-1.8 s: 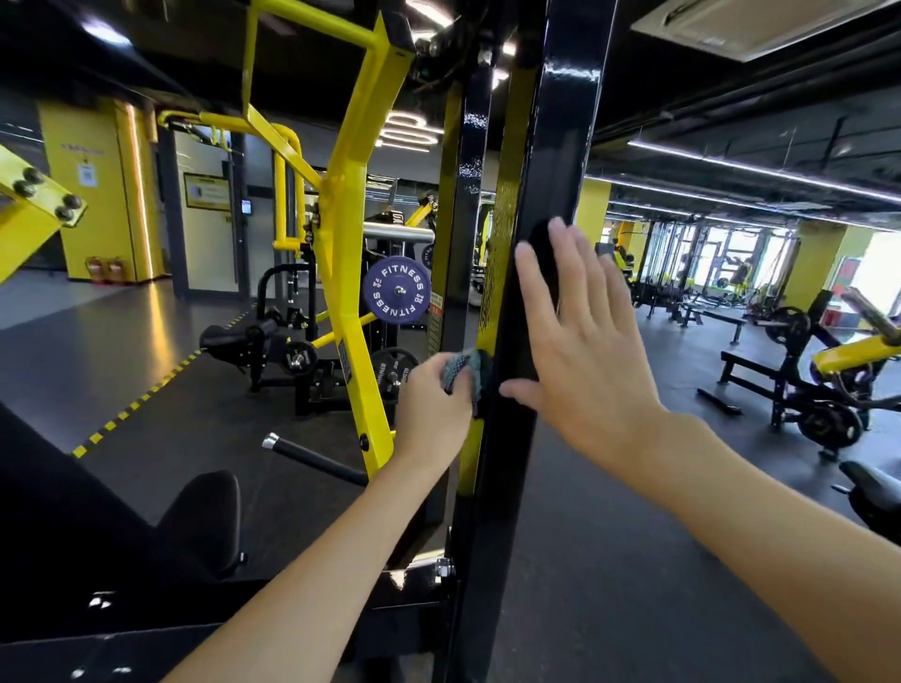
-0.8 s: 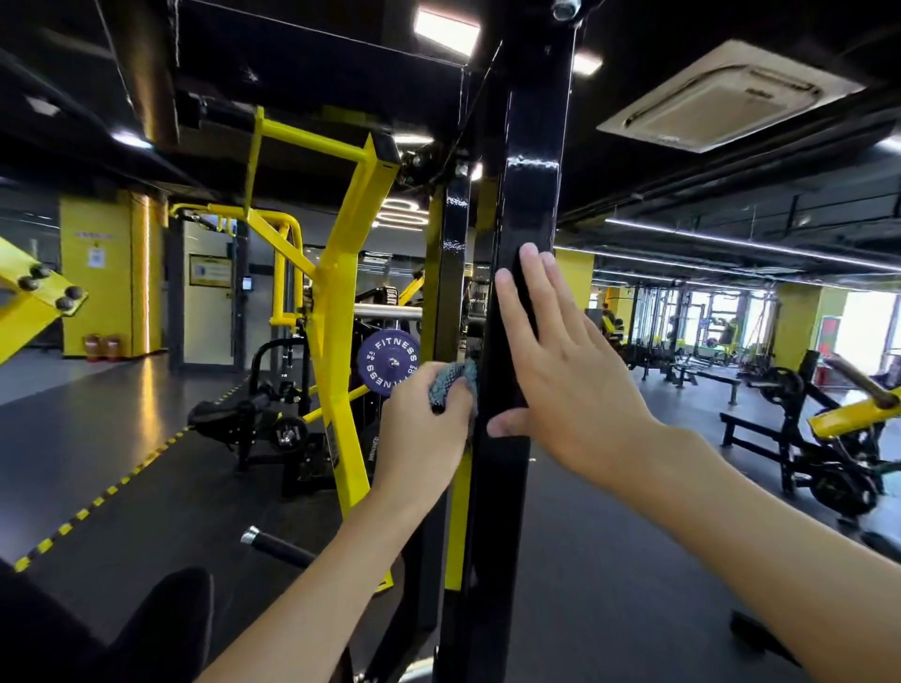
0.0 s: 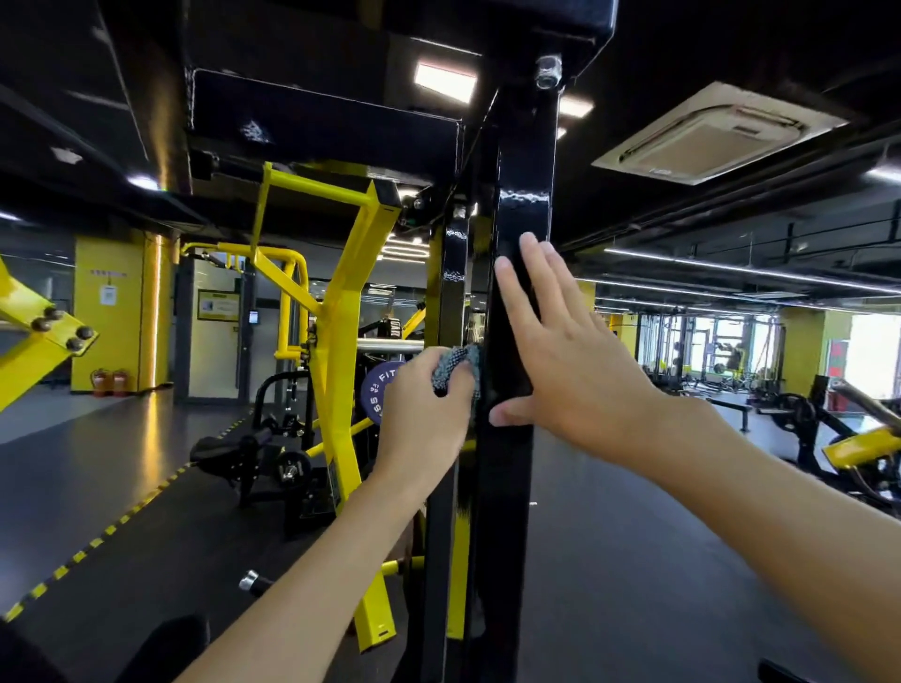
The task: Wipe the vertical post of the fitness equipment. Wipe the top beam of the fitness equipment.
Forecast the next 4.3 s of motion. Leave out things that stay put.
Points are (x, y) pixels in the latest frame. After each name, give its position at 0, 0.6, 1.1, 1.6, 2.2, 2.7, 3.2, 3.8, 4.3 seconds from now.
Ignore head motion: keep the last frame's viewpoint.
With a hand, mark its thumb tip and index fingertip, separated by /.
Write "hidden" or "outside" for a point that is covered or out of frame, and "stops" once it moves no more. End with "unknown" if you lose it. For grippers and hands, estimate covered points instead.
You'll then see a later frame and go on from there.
blue-gray cleaning cloth: (458, 366) (455, 313) (463, 265) (457, 223) (467, 152) (519, 110) outside outside outside
left hand: (461, 360)/(470, 373) (462, 303)/(474, 317) (469, 258)/(482, 271) (466, 221)/(472, 241) (475, 150)/(489, 155) (526, 106)/(544, 82) outside outside outside
right hand: (483, 418)/(503, 250) (483, 407)/(505, 246) (480, 343)/(505, 175) (484, 301)/(507, 133) (486, 268)/(511, 99) (490, 236)/(511, 95) outside outside outside

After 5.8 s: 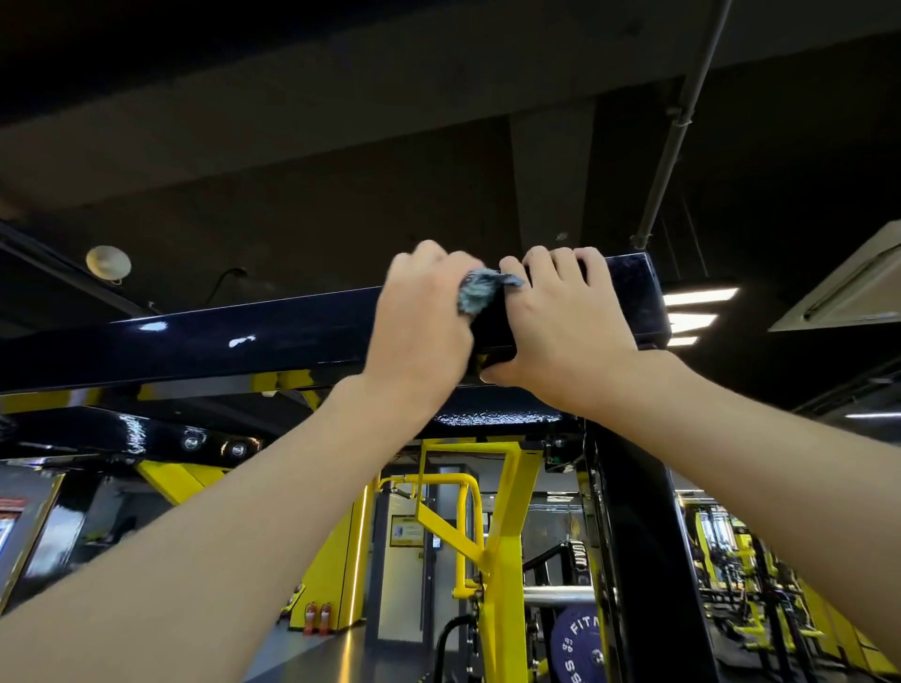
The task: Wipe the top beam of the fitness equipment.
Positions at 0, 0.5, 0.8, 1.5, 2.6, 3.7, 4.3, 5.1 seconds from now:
blue-gray cleaning cloth: (480, 290) (415, 341) (411, 290) (360, 321) (282, 298) (291, 321) (259, 342) (177, 312)
left hand: (450, 291)/(474, 265) (382, 355)/(413, 312) (390, 292)/(409, 266) (340, 324)/(359, 298) (271, 289)/(288, 279) (284, 321)/(287, 309) (252, 348)/(258, 326) (157, 331)/(174, 296)
right hand: (473, 368)/(506, 270) (427, 389)/(452, 255) (422, 377)/(447, 275) (355, 386)/(386, 275) (306, 382)/(347, 296) (292, 384)/(317, 289) (293, 383)/(318, 288) (166, 326)/(162, 289)

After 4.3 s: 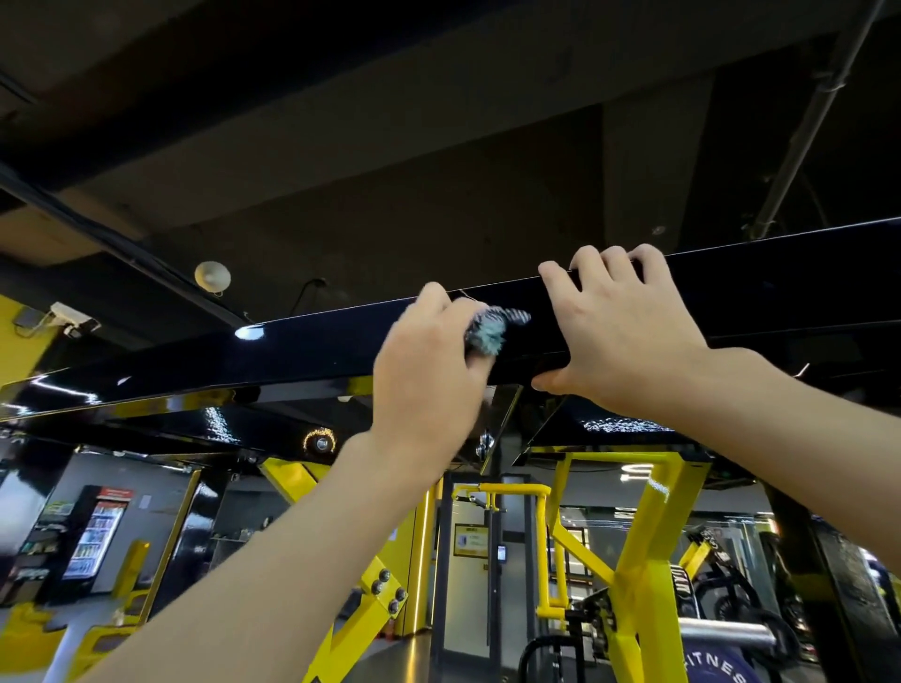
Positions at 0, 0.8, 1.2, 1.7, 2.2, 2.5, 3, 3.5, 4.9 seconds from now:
blue-gray cleaning cloth: (489, 330) (430, 292) (408, 256) (520, 284) (485, 321) (434, 339) (413, 285) (406, 332) (344, 324)
left hand: (482, 335)/(486, 312) (400, 315)/(419, 276) (448, 269)/(458, 262) (512, 293)/(524, 270) (472, 327)/(481, 310) (422, 345)/(425, 327) (400, 279)/(399, 275) (392, 334)/(393, 334) (337, 323)/(338, 313)
right hand: (523, 376)/(547, 267) (425, 307)/(423, 265) (430, 327)/(402, 243) (496, 365)/(532, 237) (485, 381)/(513, 244) (456, 382)/(497, 283) (455, 384)/(491, 283) (404, 381)/(436, 286) (359, 391)/(383, 295)

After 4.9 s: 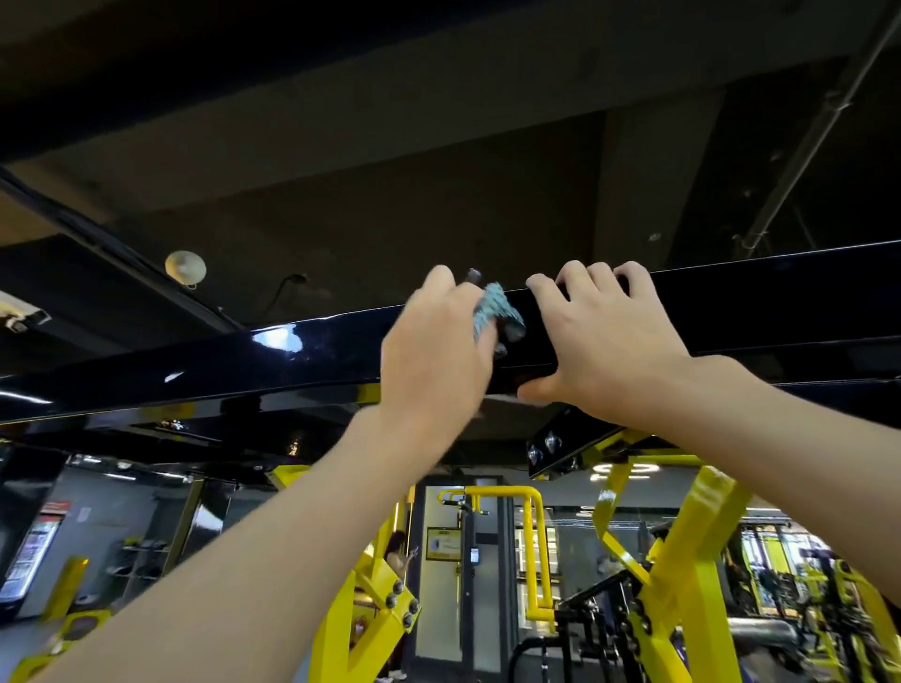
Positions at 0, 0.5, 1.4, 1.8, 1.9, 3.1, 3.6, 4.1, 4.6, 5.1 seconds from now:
blue-gray cleaning cloth: (494, 311) (393, 329) (392, 351) (408, 312) (383, 308) (329, 334) (277, 327) (270, 360) (253, 325) (239, 366)
left hand: (489, 309)/(484, 298) (389, 328)/(381, 323) (384, 356)/(382, 346) (409, 312)/(405, 304) (376, 309)/(373, 300) (322, 334)/(323, 331) (274, 322)/(277, 316) (260, 363)/(261, 359) (244, 323)/(247, 321) (225, 370)/(222, 371)
right hand: (507, 389)/(528, 280) (454, 392)/(474, 289) (415, 394)/(441, 299) (419, 389)/(442, 294) (422, 390)/(442, 293) (365, 398)/(386, 308) (305, 403)/(325, 273) (284, 407)/(302, 301) (283, 402)/(307, 322) (274, 405)/(298, 322)

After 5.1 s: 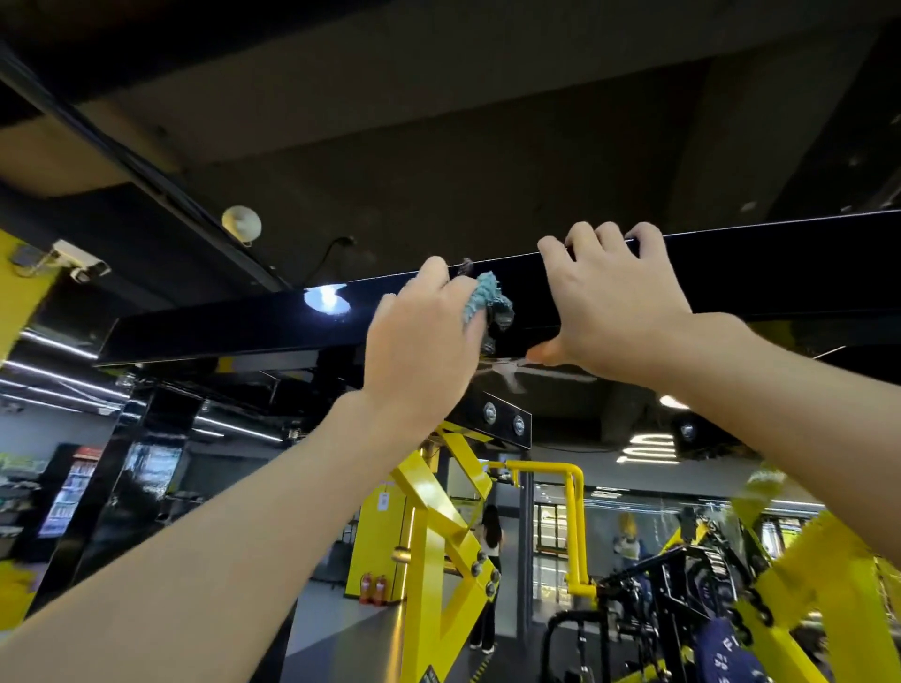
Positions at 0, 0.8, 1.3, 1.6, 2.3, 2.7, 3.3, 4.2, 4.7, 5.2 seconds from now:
blue-gray cleaning cloth: (487, 300) (397, 294) (372, 301) (346, 309) (415, 260) (430, 269) (486, 277) (445, 333) (394, 282) (422, 299)
left hand: (472, 303)/(464, 305) (388, 294)/(388, 299) (359, 302)/(363, 300) (335, 317)/(355, 276) (422, 288)/(443, 289) (420, 297)/(405, 239) (467, 307)/(491, 255) (422, 358)/(448, 315) (375, 289)/(387, 267) (400, 317)/(418, 285)
right hand: (520, 350)/(546, 252) (471, 351)/(492, 226) (449, 350)/(474, 240) (352, 303)/(375, 240) (412, 240)/(408, 229) (475, 251)/(450, 221) (481, 324)/(517, 224) (474, 348)/(482, 233) (445, 346)/(450, 247) (445, 345)/(455, 240)

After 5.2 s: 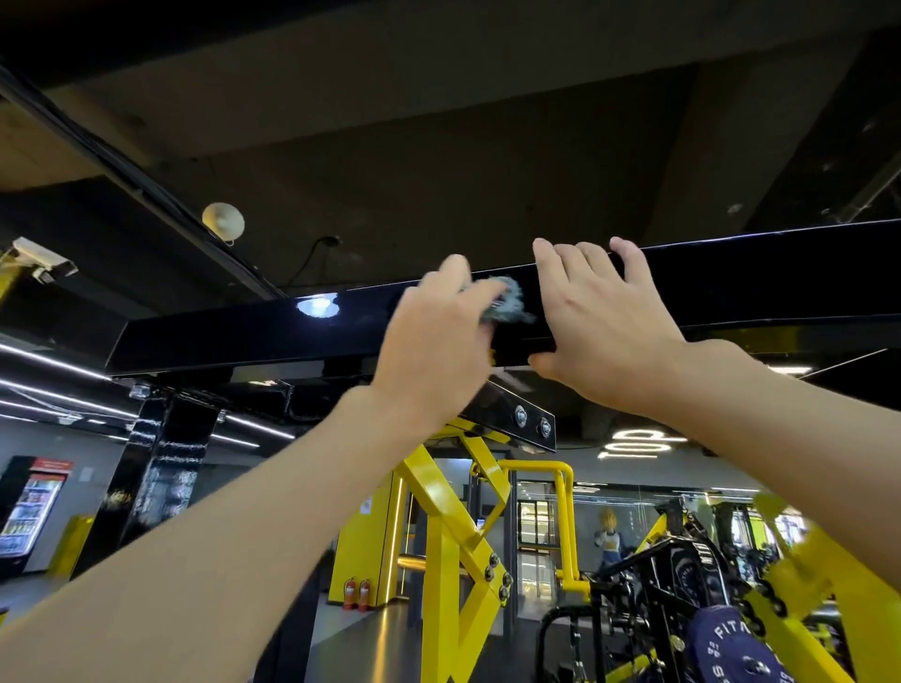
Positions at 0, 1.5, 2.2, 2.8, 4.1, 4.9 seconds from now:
blue-gray cleaning cloth: (503, 300) (436, 304) (404, 285) (374, 324) (323, 305) (325, 278)
left hand: (480, 319)/(496, 284) (413, 332)/(428, 281) (386, 308)/(400, 255) (339, 349)/(364, 301) (312, 336)/(320, 279) (315, 285)/(340, 276)
right hand: (525, 349)/(538, 236) (481, 358)/(502, 230) (461, 361)/(477, 243) (405, 364)/(434, 243) (337, 366)/(370, 247) (323, 298)/(317, 257)

